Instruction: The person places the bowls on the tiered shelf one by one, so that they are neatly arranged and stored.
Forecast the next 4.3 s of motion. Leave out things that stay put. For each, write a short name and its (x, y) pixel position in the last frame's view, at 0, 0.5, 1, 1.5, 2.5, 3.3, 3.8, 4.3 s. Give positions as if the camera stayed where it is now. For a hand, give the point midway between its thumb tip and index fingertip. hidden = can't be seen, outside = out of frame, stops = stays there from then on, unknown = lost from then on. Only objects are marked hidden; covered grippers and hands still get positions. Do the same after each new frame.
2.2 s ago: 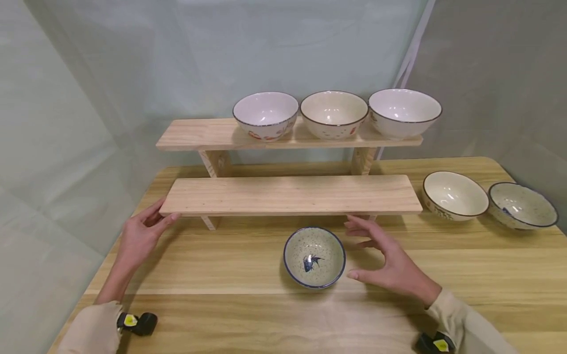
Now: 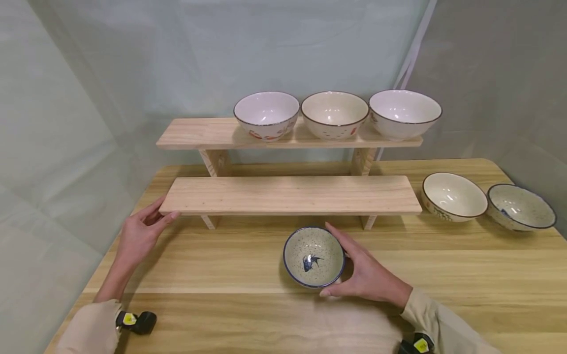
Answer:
blue-rimmed speckled bowl with fish design: (314, 258) (314, 257) (314, 257) (315, 256) (313, 250) (309, 240) (303, 234) (299, 226)
right hand: (314, 257) (314, 257) (314, 256) (314, 256) (315, 250) (311, 241) (306, 234) (302, 227)

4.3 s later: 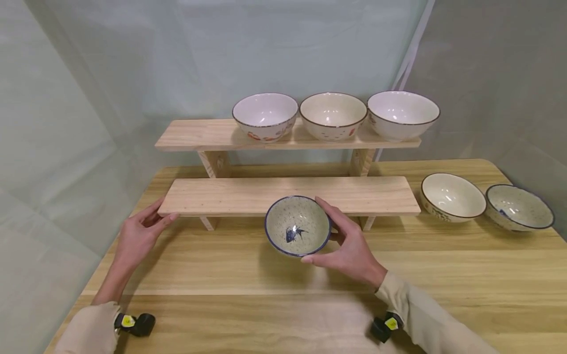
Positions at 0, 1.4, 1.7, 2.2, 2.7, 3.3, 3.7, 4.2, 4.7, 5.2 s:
blue-rimmed speckled bowl with fish design: (298, 227) (282, 208) (278, 204) (276, 198) (273, 194) (270, 190) stops
right hand: (301, 228) (285, 209) (281, 205) (277, 199) (275, 195) (272, 191) (271, 191) (270, 190) (272, 188) (280, 191)

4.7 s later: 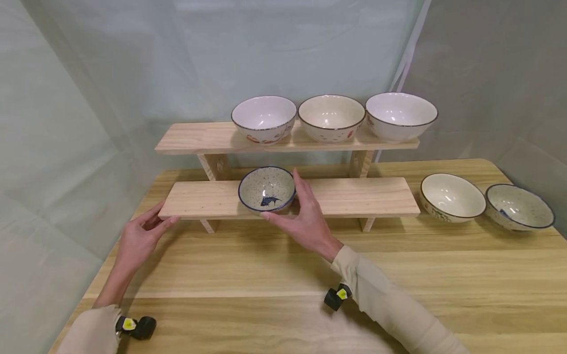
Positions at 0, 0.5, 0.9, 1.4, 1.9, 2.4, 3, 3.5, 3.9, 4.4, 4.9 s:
right hand: (271, 191) (279, 193) (286, 198) (299, 201) (305, 203) (319, 208) (340, 216) (360, 221) (374, 224) (395, 225) (414, 227)

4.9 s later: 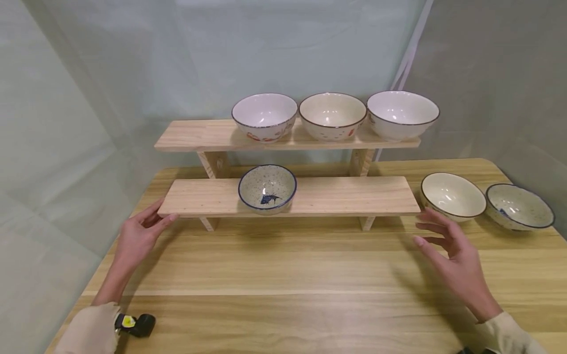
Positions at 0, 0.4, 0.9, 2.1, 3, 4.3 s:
right hand: (414, 226) (428, 226) (443, 223) (469, 217) (465, 212) (454, 202)

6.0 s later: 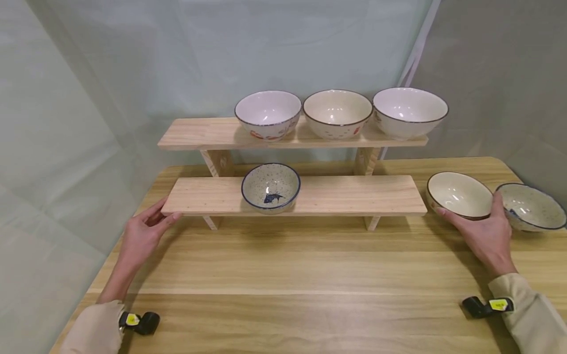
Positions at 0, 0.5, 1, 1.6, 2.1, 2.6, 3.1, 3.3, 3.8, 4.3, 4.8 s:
cream bowl with brown rim and leaf pattern: (460, 198) (459, 199) (462, 196) (465, 196) (466, 196) (468, 196) (465, 193) (463, 192) (451, 191) (436, 188) (418, 189)
right hand: (463, 199) (460, 199) (468, 199) (472, 200) (475, 202) (470, 203) (463, 202) (462, 202) (454, 200) (443, 198) (426, 199)

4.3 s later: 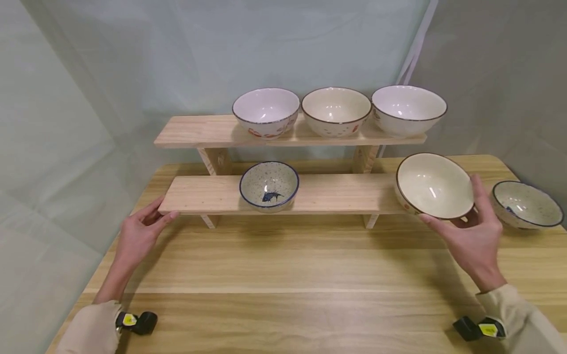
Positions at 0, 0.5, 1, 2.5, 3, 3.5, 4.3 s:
cream bowl with brown rim and leaf pattern: (434, 187) (417, 187) (404, 188) (365, 187) (359, 187) (353, 187) (346, 187)
right hand: (441, 196) (425, 197) (411, 196) (372, 195) (366, 194) (360, 193) (352, 191)

